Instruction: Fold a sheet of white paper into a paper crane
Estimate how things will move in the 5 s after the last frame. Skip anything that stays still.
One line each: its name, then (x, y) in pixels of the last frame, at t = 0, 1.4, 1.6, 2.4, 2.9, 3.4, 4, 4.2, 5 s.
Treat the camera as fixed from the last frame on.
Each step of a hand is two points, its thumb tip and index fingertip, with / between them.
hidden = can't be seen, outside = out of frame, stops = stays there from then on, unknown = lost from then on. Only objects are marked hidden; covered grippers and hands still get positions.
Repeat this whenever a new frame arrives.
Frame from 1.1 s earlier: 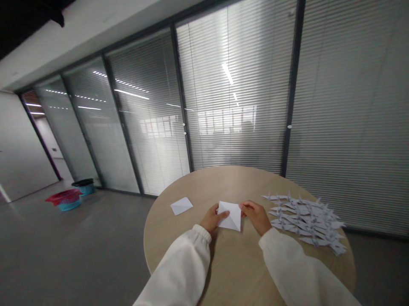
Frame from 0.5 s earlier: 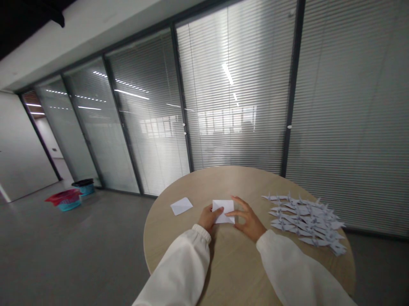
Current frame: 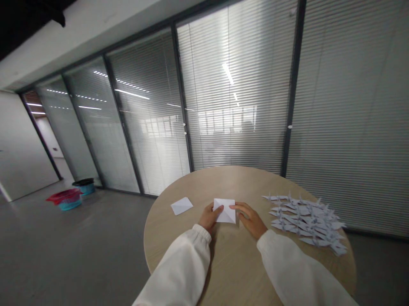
white square paper sheet: (225, 211) (225, 211) (225, 210) (233, 211) (233, 213) (233, 213) (233, 214) (234, 216) (235, 221)
left hand: (225, 207)/(224, 206) (225, 207)/(226, 204) (226, 209)/(227, 204) (235, 219)/(237, 210) (235, 217)/(236, 213) (235, 216)/(237, 213) (234, 215)/(236, 214) (236, 217)/(238, 216) (239, 226)/(240, 225)
right hand: (240, 214)/(230, 207) (231, 228)/(228, 210) (232, 220)/(230, 215) (237, 209)/(240, 209) (236, 211)/(238, 211) (237, 211)/(237, 212) (237, 211)/(237, 214) (236, 213)/(236, 213) (234, 215)/(234, 218)

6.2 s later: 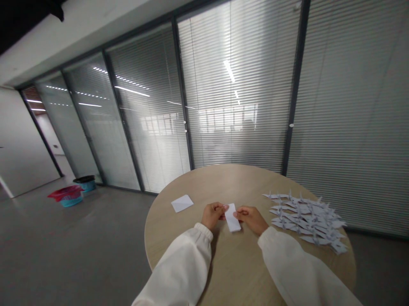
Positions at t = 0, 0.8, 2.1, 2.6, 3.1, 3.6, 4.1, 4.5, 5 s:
white square paper sheet: (232, 217) (232, 212) (236, 203) (236, 204) (235, 206) (235, 212) (235, 213) (236, 216) (231, 215)
left hand: (230, 206)/(226, 212) (232, 208)/(228, 217) (234, 209)/(233, 219) (230, 207)/(230, 195) (232, 208)/(233, 208) (233, 210)/(229, 203) (234, 212)/(230, 206) (235, 213)/(231, 208) (231, 208)/(226, 200)
right hand: (234, 214)/(234, 217) (235, 210)/(235, 212) (241, 203)/(240, 204) (241, 203)/(238, 204) (237, 210)/(235, 210) (236, 209)/(234, 206) (236, 208)/(234, 209) (236, 209)/(235, 210) (236, 210)/(235, 212)

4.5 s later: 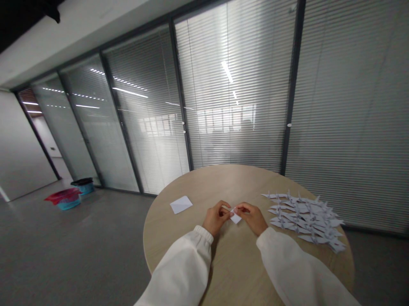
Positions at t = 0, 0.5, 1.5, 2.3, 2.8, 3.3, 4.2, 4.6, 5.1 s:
white square paper sheet: (235, 217) (230, 216) (230, 213) (227, 216) (228, 213) (228, 212) (228, 212) (230, 213) (234, 213)
left hand: (234, 214)/(231, 209) (230, 209)/(226, 201) (229, 207)/(228, 213) (226, 206)/(225, 214) (225, 205)/(225, 213) (225, 206)/(225, 213) (225, 206)/(225, 214) (230, 207)/(235, 216) (231, 208)/(236, 213)

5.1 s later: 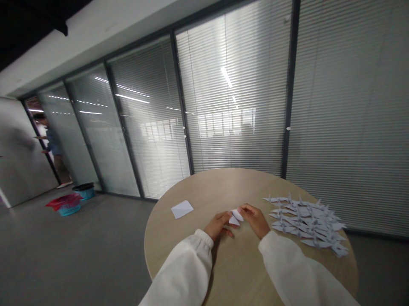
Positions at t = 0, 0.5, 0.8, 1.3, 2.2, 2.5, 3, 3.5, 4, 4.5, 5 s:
white square paper sheet: (235, 218) (233, 222) (230, 218) (234, 215) (232, 216) (232, 217) (231, 218) (230, 218) (227, 218) stops
left hand: (232, 212)/(238, 217) (233, 216)/(232, 219) (230, 213)/(230, 212) (236, 219)/(236, 212) (225, 206)/(228, 213) (229, 211)/(229, 210) (227, 209)/(230, 216) (225, 207)/(227, 216) (223, 206)/(228, 210) (222, 206)/(226, 207) (225, 207)/(224, 211)
right hand: (239, 209)/(238, 213) (238, 211)/(237, 216) (235, 214)/(236, 219) (236, 212)/(239, 220) (238, 211)/(239, 213) (238, 211)/(238, 213) (238, 214)/(233, 211) (238, 213)/(231, 207) (234, 220)/(227, 216) (234, 220)/(226, 218) (236, 219)/(226, 213)

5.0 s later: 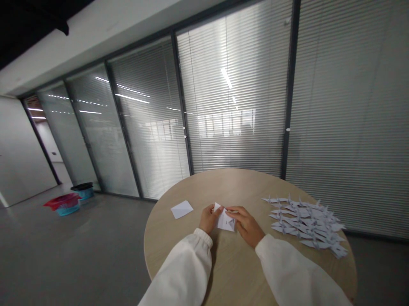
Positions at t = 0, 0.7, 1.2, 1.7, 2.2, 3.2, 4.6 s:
white square paper sheet: (225, 218) (228, 222) (228, 224) (228, 226) (228, 227) (229, 225) (227, 224)
left hand: (225, 207)/(223, 211) (230, 211)/(231, 214) (230, 211)/(230, 216) (229, 210)/(229, 215) (229, 209)/(227, 213) (233, 215)/(227, 218) (230, 213)/(225, 216)
right hand: (236, 220)/(225, 213) (231, 219)/(231, 226) (230, 221)/(231, 227) (229, 222)/(231, 230) (229, 224)/(231, 231) (231, 223)/(232, 229) (232, 220)/(233, 225)

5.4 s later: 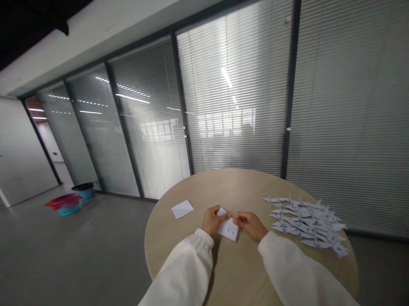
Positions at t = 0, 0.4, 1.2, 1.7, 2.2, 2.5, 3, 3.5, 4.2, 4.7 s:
white square paper sheet: (228, 225) (230, 227) (227, 225) (228, 221) (235, 218) (235, 219) (235, 228) (227, 213) (229, 214) (231, 216)
left hand: (232, 215)/(227, 216) (233, 215)/(229, 219) (226, 206)/(227, 215) (221, 203)/(225, 212) (225, 205)/(225, 216) (225, 205)/(227, 215) (236, 221)/(234, 226) (226, 208)/(224, 213) (232, 214)/(230, 214) (234, 215)/(233, 216)
right hand: (233, 221)/(234, 225) (233, 220)/(235, 227) (233, 221)/(233, 225) (235, 217)/(234, 221) (242, 209)/(242, 212) (242, 208)/(242, 212) (237, 213)/(234, 211) (234, 221)/(229, 215) (235, 216)/(235, 217) (236, 215)/(238, 217)

